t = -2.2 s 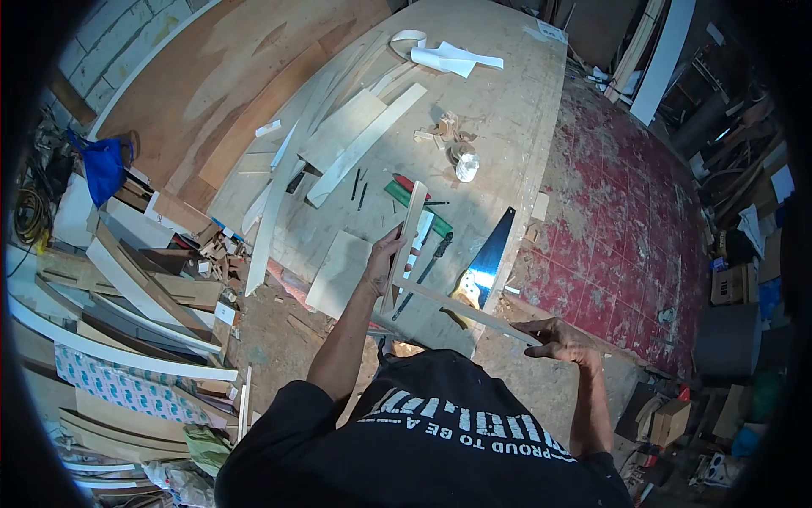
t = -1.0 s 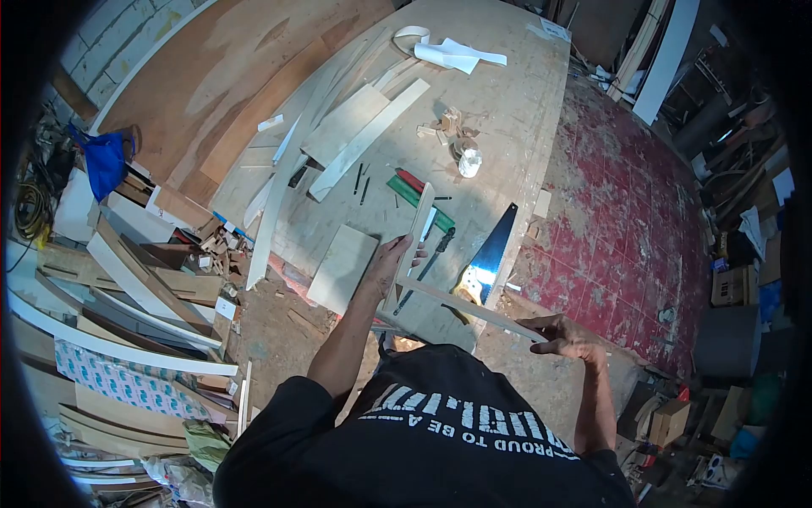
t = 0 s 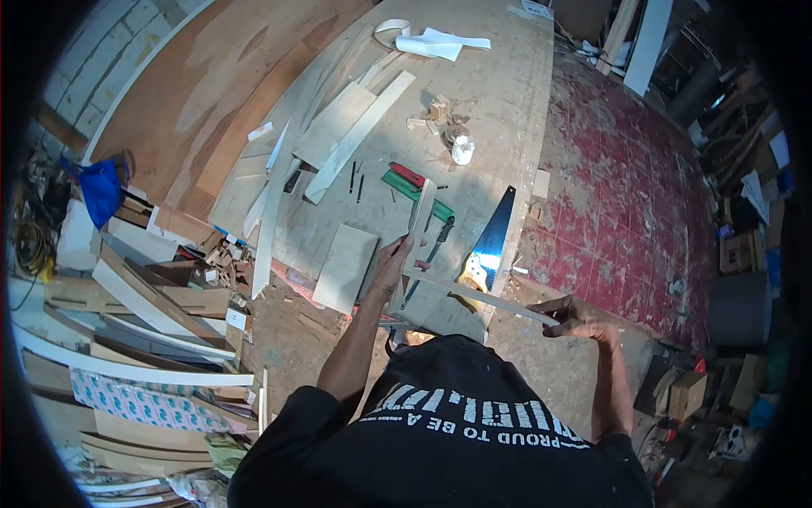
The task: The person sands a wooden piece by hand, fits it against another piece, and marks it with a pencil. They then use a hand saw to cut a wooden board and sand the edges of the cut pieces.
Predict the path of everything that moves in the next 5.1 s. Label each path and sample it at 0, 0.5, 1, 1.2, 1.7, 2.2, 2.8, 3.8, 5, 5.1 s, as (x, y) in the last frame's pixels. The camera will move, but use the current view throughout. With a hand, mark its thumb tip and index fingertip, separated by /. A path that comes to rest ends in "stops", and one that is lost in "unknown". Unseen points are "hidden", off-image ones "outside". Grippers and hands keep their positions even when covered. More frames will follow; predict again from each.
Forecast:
short plywood piece with reddish face: (415, 243) (413, 248) (427, 250) (427, 250) (416, 250) (416, 256) (416, 256) (414, 262) (412, 266) (413, 269)
long pale plywood strip: (504, 305) (504, 307) (521, 311) (523, 311) (518, 311) (517, 314) (519, 313) (518, 316) (517, 316) (519, 303)
left hand: (410, 236)/(423, 241) (409, 242)/(419, 246) (414, 244)/(431, 245) (413, 245)/(427, 249) (403, 246)/(417, 249) (409, 248)/(417, 254) (410, 246)/(419, 254) (408, 252)/(421, 259) stops
right hand: (548, 336)/(532, 309) (547, 340)/(532, 312) (539, 337)/(535, 310) (538, 337)/(537, 310) (529, 336)/(528, 308) (529, 340)/(529, 312) (530, 340)/(530, 309) (529, 337)/(527, 312) (528, 338)/(526, 312) (535, 325)/(530, 300)

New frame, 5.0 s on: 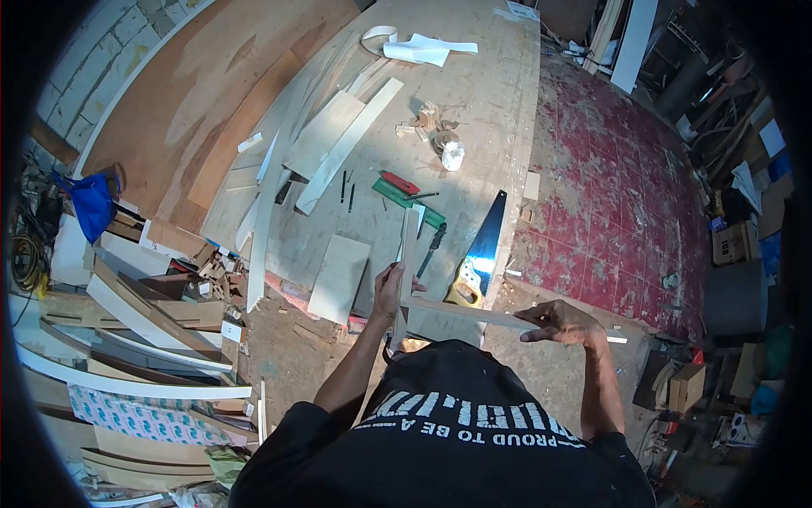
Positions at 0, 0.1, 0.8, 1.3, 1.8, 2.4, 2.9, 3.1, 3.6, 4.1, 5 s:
short plywood piece with reddish face: (406, 276) (407, 278) (406, 296) (410, 271) (425, 242) (421, 251) (439, 262) (444, 265) (457, 268) (457, 277) (469, 287)
long pale plywood strip: (513, 321) (514, 308) (516, 278) (479, 272) (459, 266) (451, 275) (464, 287) (468, 290) (481, 294) (481, 295) (494, 291)
left hand: (400, 263)/(413, 270) (401, 264)/(413, 272) (399, 282)/(414, 288) (393, 254)/(414, 249) (412, 236)/(411, 216) (392, 212)/(373, 183) (406, 219)/(393, 201) (415, 222)/(401, 207) (441, 229)/(416, 212) (434, 233)/(410, 221) (421, 277)/(411, 237)
right hand: (525, 342)/(522, 316) (530, 330)/(525, 305) (532, 309)/(532, 282) (492, 319)/(500, 280) (465, 313)/(475, 278) (466, 320)/(467, 286) (477, 325)/(476, 294) (479, 330)/(479, 296) (492, 330)/(489, 302) (492, 328)/(488, 304) (521, 320)/(526, 314)

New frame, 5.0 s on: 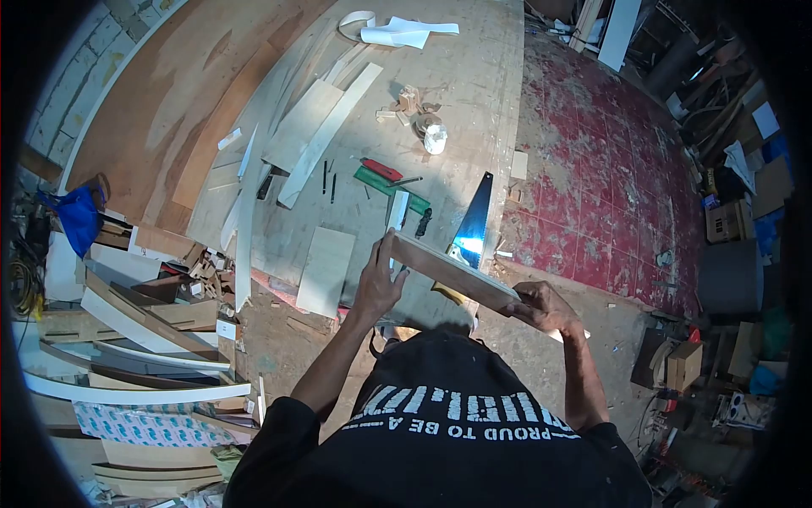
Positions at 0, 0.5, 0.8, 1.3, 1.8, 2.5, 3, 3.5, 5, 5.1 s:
short plywood piece with reddish face: (454, 277) (450, 291) (449, 290) (435, 256) (417, 261) (429, 259) (427, 249) (391, 255) (449, 215) (447, 220)
long pale plywood strip: (481, 279) (478, 289) (477, 289) (487, 238) (456, 249) (450, 241) (443, 226) (380, 218) (412, 128) (408, 133)
left hand: (405, 268)/(391, 228) (398, 285)/(392, 263) (396, 283)/(384, 262) (438, 266)/(437, 257) (428, 258)/(429, 249) (428, 265)/(432, 258) (427, 263)/(424, 262) (395, 267)/(388, 267) (421, 198)/(436, 179) (419, 194)/(435, 178)
right hand: (510, 309)/(515, 302) (505, 315)/(503, 308) (506, 305)/(507, 299) (445, 258)/(453, 263) (416, 273)/(420, 270) (423, 263)/(446, 252) (417, 259)/(443, 245) (449, 311)/(457, 287) (470, 241)/(455, 234) (470, 246)/(452, 241)

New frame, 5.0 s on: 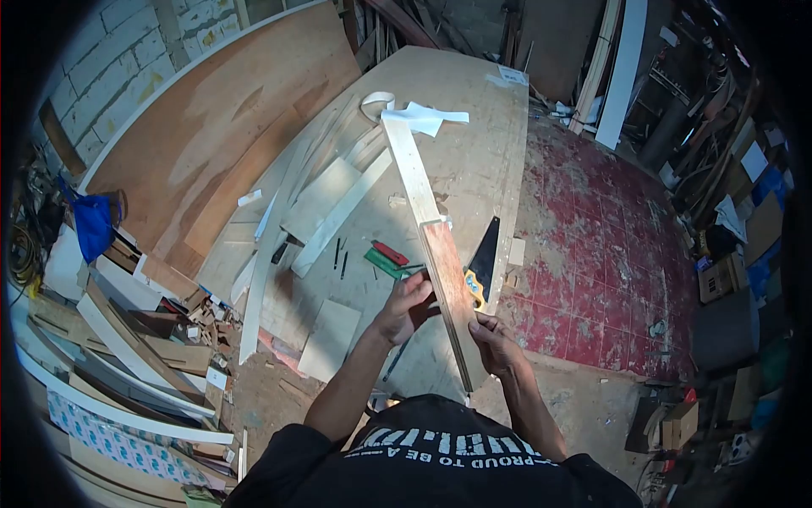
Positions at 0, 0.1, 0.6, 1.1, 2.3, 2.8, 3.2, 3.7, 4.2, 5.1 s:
short plywood piece with reddish face: (453, 302) (451, 306) (469, 268) (471, 266) (455, 328) (456, 330) (456, 329) (458, 325) (459, 315) (346, 352)
long pale plywood strip: (428, 226) (424, 230) (471, 219) (483, 230) (496, 334) (492, 339) (492, 336) (486, 327) (488, 311) (329, 305)
left hand: (432, 287)/(445, 271) (430, 283)/(443, 270) (441, 303)/(441, 272) (452, 328)/(443, 293) (449, 334)/(438, 316) (448, 337)/(441, 318) (444, 339)/(440, 317) (460, 332)/(449, 300) (456, 318)/(455, 302) (341, 324)/(344, 323)
right hand: (470, 324)/(456, 318) (469, 329)/(453, 324) (476, 279)/(460, 282) (480, 264)/(466, 269) (448, 331)/(452, 327) (447, 334)/(451, 329) (446, 333)/(455, 330) (455, 334)/(455, 326) (452, 331)/(454, 320) (419, 280)/(418, 271)

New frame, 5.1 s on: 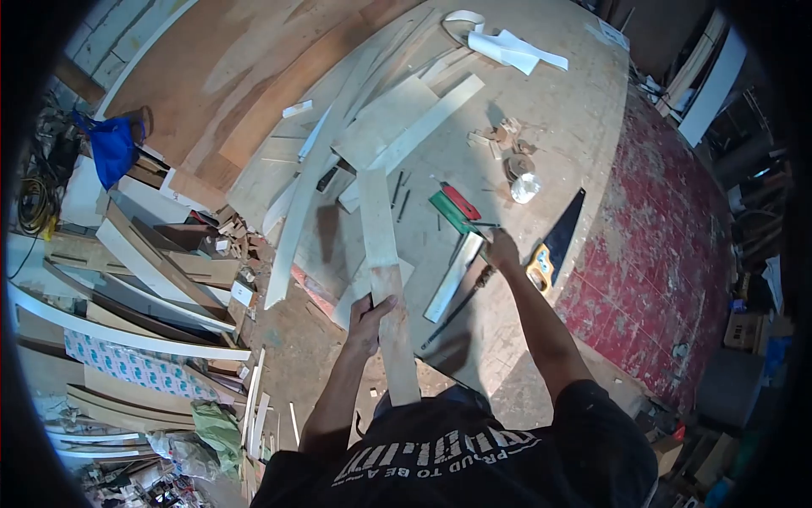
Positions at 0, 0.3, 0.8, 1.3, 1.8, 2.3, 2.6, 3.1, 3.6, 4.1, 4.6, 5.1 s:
short plywood piece with reddish face: (395, 333) (381, 328) (443, 320) (496, 356) (492, 366) (496, 375) (492, 371) (499, 377) (498, 373) (514, 350) (516, 348) (523, 367)
long pale plywood strip: (383, 271) (370, 271) (457, 259) (535, 297) (528, 305) (541, 315) (531, 309) (543, 316) (540, 310) (539, 280) (534, 281) (535, 306)
black pencil: (483, 225) (488, 220) (535, 265) (566, 297) (590, 319) (574, 323) (596, 329) (576, 328) (607, 340) (534, 365) (521, 366) (530, 390)
left hand: (395, 298)/(397, 295) (380, 296)/(380, 290) (459, 283)/(459, 276) (523, 329)/(525, 321) (514, 342)/(520, 333) (524, 353)/(529, 344) (519, 348)/(522, 340) (524, 354)/(529, 346) (525, 351)/(528, 340) (538, 316)/(533, 312) (532, 315)/(525, 315) (533, 344)/(530, 319)
right hand: (488, 243)/(489, 232) (487, 228)/(487, 220) (552, 265)/(538, 260) (583, 298)/(566, 296) (592, 319)/(587, 316) (586, 327)/(572, 319) (595, 325)/(594, 321) (587, 332)/(572, 337) (614, 345)/(607, 347) (504, 371)/(529, 344) (493, 376)/(516, 364) (506, 394)/(509, 373)

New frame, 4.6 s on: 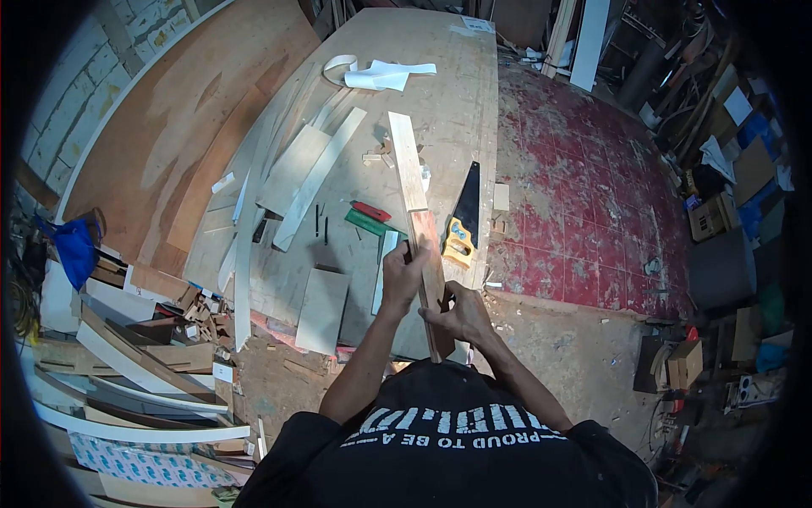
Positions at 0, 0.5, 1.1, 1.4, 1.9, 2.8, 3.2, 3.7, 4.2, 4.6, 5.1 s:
short plywood piece with reddish face: (433, 283) (443, 293) (444, 290) (455, 288) (450, 289) (444, 290) (435, 290) (442, 307) (380, 273) (348, 266) (352, 268)
long pale plywood strip: (420, 224) (425, 239) (428, 237) (411, 241) (390, 245) (381, 251) (381, 245) (375, 255) (323, 286) (284, 310) (299, 315)
black pencil: (449, 301) (464, 315) (468, 321) (475, 318) (471, 318) (464, 318) (456, 316) (412, 297) (378, 282) (358, 273) (377, 251)
left hand: (429, 249)/(427, 253) (435, 267)/(429, 253) (435, 265)/(431, 251) (416, 263)/(413, 248) (394, 269)/(390, 254) (388, 273)/(381, 262) (389, 273)/(384, 258) (380, 277)/(380, 259) (322, 302)/(322, 297) (285, 327)/(288, 322) (298, 328)/(298, 322)
right hand: (423, 314)/(445, 303) (437, 320)/(440, 310) (439, 325)/(443, 314) (449, 318)/(451, 307) (445, 318)/(445, 308) (440, 322)/(441, 310) (433, 323)/(434, 304) (433, 322)/(451, 318) (371, 294)/(393, 283) (342, 277)/(365, 273) (374, 271)/(386, 261)

